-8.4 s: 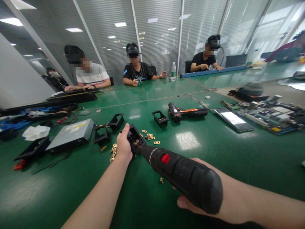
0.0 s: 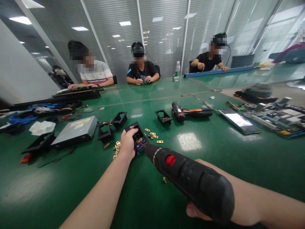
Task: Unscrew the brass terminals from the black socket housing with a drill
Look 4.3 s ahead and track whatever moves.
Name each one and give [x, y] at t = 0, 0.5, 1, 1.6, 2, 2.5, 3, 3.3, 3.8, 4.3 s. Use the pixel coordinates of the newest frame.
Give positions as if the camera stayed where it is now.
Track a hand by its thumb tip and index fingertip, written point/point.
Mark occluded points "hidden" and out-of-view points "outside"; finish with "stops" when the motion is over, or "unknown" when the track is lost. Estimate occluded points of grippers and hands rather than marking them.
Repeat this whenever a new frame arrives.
black cordless drill with red switch: hidden [190, 175] [188, 169] [188, 157] [183, 160] [171, 186] [179, 171] [181, 173] [180, 181] [183, 181]

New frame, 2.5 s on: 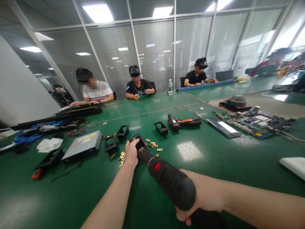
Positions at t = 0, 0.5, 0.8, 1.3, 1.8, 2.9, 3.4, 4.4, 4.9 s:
black cordless drill with red switch: [171, 181] [177, 169] [178, 170] [177, 175] [179, 175] hidden [178, 176] stops
right hand: outside/[172, 202] [181, 214]/[161, 180] [180, 217]/[172, 195] [178, 225]/[184, 203] [182, 226]/[185, 207] unknown

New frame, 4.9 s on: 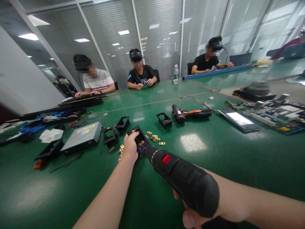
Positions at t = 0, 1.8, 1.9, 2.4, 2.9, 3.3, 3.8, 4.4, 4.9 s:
right hand: outside/[189, 223] outside/[160, 182] outside/[162, 182] outside/[158, 172] outside/[159, 171] outside/[156, 172] outside/[160, 173] outside/[160, 178] outside/[157, 170]

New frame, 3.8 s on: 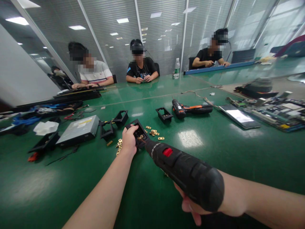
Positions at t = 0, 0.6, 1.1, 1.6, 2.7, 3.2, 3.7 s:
right hand: [188, 226]/[159, 168] outside/[159, 172] outside/[155, 165] outside/[163, 181] [185, 227]/[156, 167] outside/[156, 167] outside/[156, 174]

